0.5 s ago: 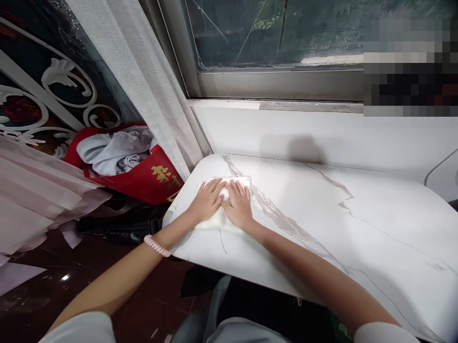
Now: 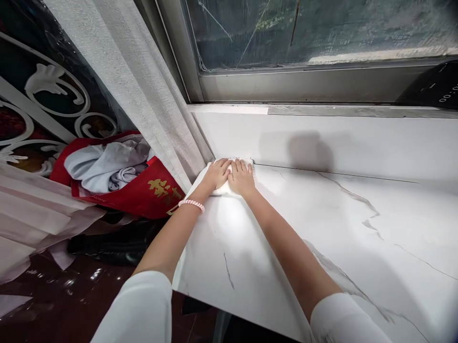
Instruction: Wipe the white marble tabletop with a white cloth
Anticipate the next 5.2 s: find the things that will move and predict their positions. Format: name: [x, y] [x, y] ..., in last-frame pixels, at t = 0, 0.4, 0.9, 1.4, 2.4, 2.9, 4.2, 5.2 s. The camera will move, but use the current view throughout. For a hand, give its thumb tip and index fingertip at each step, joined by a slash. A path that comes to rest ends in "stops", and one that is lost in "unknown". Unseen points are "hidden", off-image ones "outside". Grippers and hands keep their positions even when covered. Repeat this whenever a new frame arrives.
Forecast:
white cloth: [229, 178] [241, 198] [291, 264] [303, 186] [391, 317] [366, 207] outside [433, 216]
left hand: [228, 170]/[232, 162] [240, 191]/[241, 180] [293, 252]/[291, 227] [302, 174]/[302, 166] [407, 307]/[386, 262] [375, 198]/[367, 182] outside [455, 210]/[436, 191]
right hand: [231, 173]/[232, 162] [244, 195]/[243, 181] [296, 258]/[288, 228] [308, 177]/[301, 168] [404, 300]/[382, 260] [379, 197]/[366, 184] outside [457, 207]/[441, 191]

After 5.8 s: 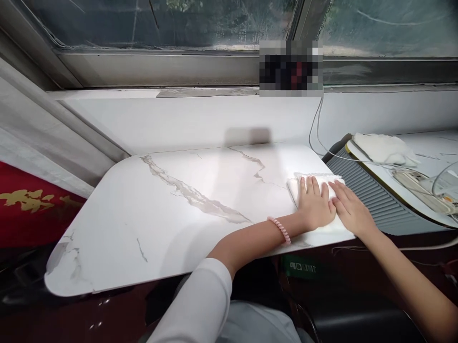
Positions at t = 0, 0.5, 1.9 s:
white cloth: [321, 204] [307, 222] [266, 193]
left hand: [332, 201]/[323, 183] [314, 219]/[311, 197] [271, 186]/[268, 173]
right hand: [333, 197]/[327, 183] [316, 212]/[311, 194] [273, 183]/[270, 172]

